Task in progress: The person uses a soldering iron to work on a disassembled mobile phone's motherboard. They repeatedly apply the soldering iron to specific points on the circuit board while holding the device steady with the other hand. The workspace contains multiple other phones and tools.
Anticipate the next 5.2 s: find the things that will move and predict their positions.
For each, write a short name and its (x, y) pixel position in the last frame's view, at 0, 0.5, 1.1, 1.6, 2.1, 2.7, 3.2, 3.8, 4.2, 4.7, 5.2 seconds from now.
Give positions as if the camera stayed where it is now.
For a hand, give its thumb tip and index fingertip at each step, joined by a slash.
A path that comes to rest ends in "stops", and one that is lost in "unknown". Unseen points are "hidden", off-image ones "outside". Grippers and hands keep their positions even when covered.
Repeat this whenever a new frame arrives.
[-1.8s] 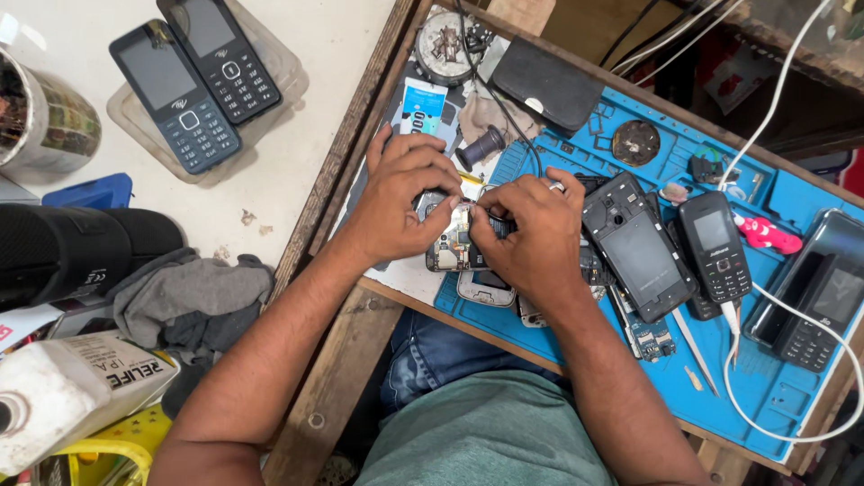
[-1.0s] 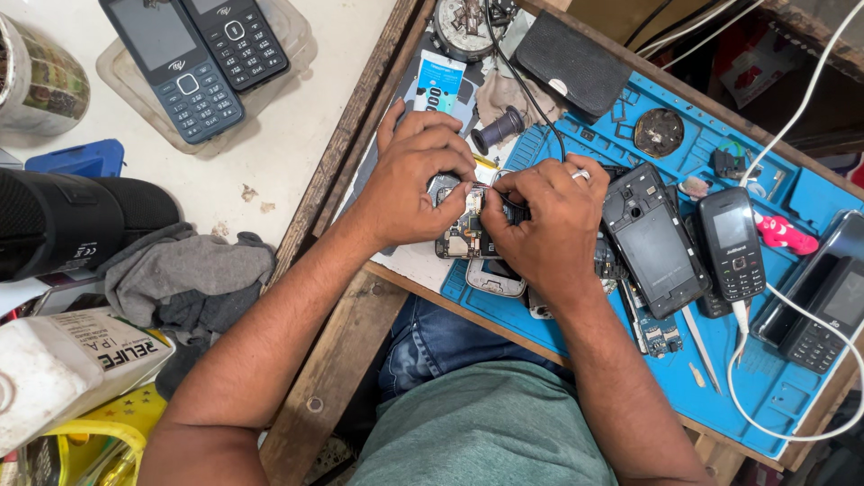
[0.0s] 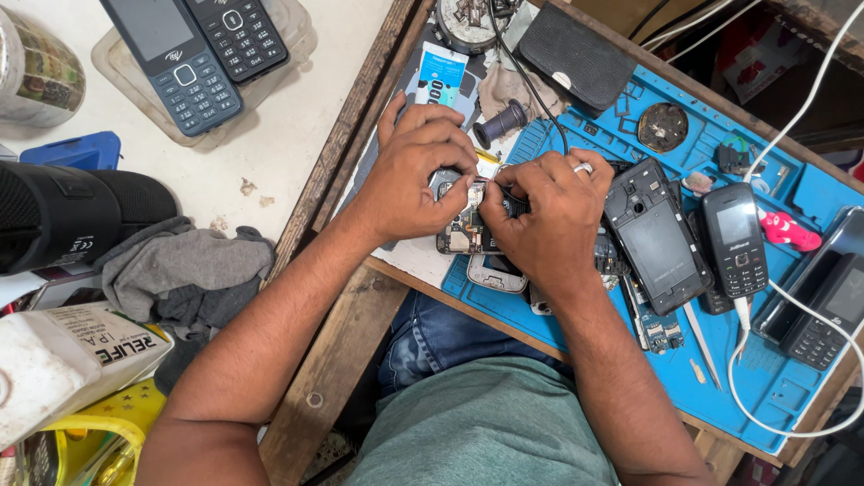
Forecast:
black corded soldering tool with metal tip: (516, 203) (515, 202) (515, 203) (521, 203) (521, 202) (518, 204) (534, 202) (530, 202) (529, 202) (532, 205) (548, 205)

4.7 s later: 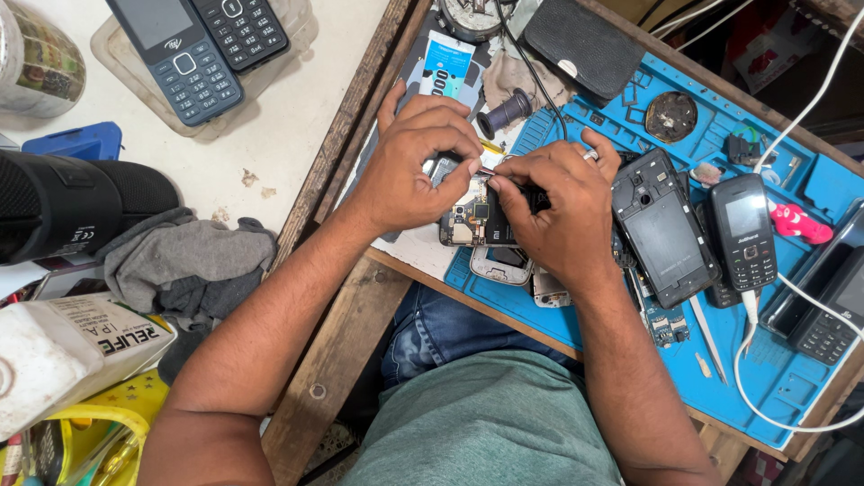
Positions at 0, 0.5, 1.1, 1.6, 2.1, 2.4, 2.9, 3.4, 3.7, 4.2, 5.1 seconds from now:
black corded soldering tool with metal tip: (536, 196) (553, 196) (560, 204) (564, 201) (565, 197) (565, 203) (564, 198) (560, 195) (548, 193) (537, 194) (535, 189)
left hand: (475, 165)/(473, 168) (472, 166)/(473, 165) (472, 167)/(473, 165) (475, 175)/(476, 168) (475, 189)/(479, 170) (468, 188)/(477, 173) (466, 186)/(475, 176) (466, 182)/(472, 173) (467, 175)/(471, 165) (468, 172)/(472, 167) (479, 170)/(472, 165)
right hand: (492, 182)/(500, 176) (506, 175)/(518, 174) (516, 177)/(534, 184) (520, 177)/(534, 173) (522, 177)/(537, 171) (530, 182)/(536, 171) (525, 177)/(534, 176) (524, 174)/(531, 168) (514, 181)/(522, 173) (508, 181)/(515, 177) (504, 175)/(512, 174)

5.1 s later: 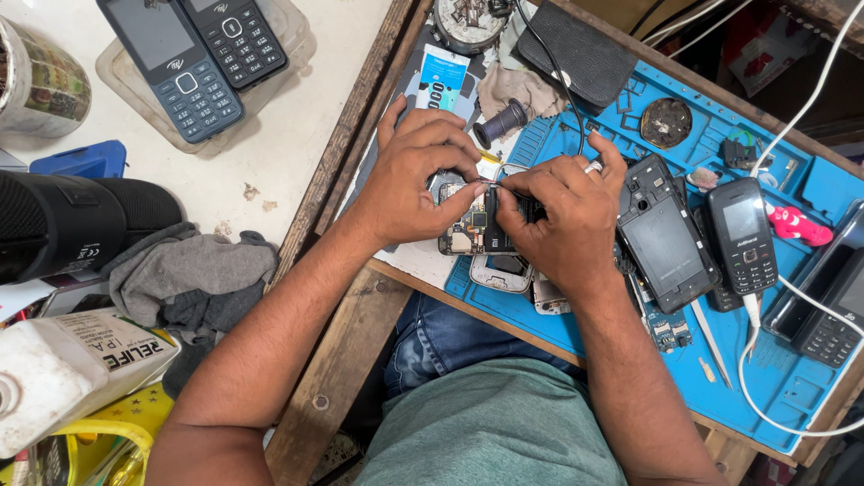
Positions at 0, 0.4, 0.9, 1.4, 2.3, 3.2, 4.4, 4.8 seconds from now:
black corded soldering tool with metal tip: (531, 205) (530, 202) (523, 210) (519, 222) hidden (532, 217) stops
left hand: (477, 188)/(469, 184) (478, 182)/(474, 174) (472, 195)/(473, 187) (473, 204)/(473, 198) stops
right hand: (501, 192)/(508, 191) (500, 189)/(508, 184) (499, 207)/(506, 195) (498, 216)/(502, 201) unknown

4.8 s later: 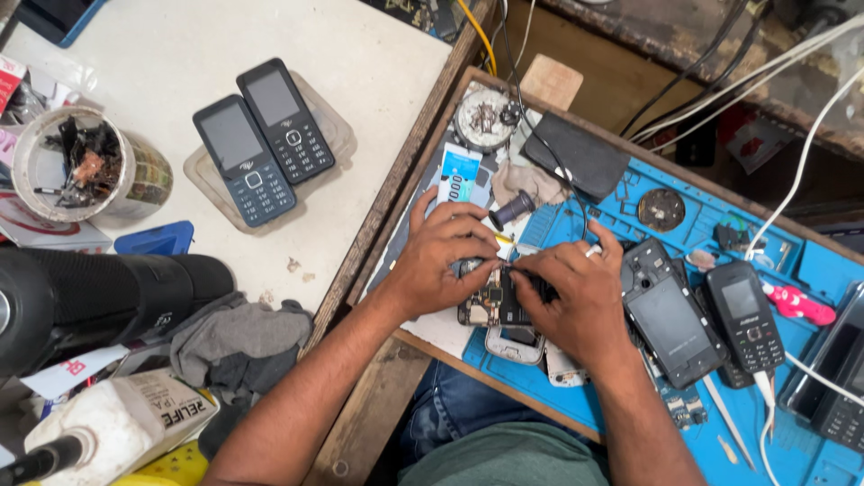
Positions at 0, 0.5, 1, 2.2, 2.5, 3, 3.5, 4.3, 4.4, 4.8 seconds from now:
black corded soldering tool with metal tip: (541, 285) (540, 297) (543, 311) (559, 289) (556, 284) (545, 283) stops
left hand: (493, 269)/(492, 262) (493, 282)/(487, 275) (492, 287)/(487, 287) (491, 273)/(486, 264) (486, 266)/(489, 255) (484, 273)/(483, 270) (477, 273)/(478, 272) (480, 270)/(482, 268) (479, 270)/(481, 268) (484, 278)/(481, 274)
right hand: (515, 279)/(519, 269) (516, 292)/(520, 278) (522, 306)/(531, 294) (531, 280)/(539, 278) (524, 270)/(535, 265) (518, 274)/(523, 272) stops

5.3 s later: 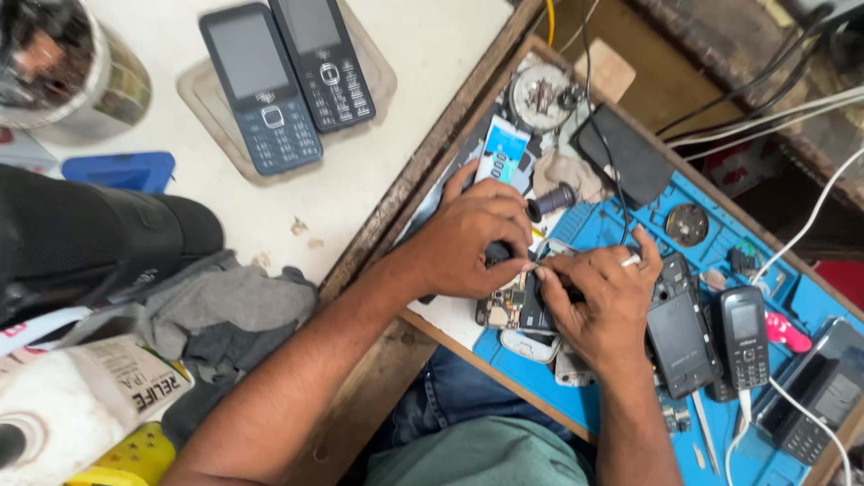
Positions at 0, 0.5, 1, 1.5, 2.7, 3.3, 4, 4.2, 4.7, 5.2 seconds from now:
left hand: (522, 271)/(516, 261) (524, 271)/(521, 263) (525, 270)/(520, 263) (525, 269)/(519, 262) (525, 269)/(520, 262) (504, 263)/(515, 262) (504, 261)/(514, 258) (515, 266)/(513, 259) stops

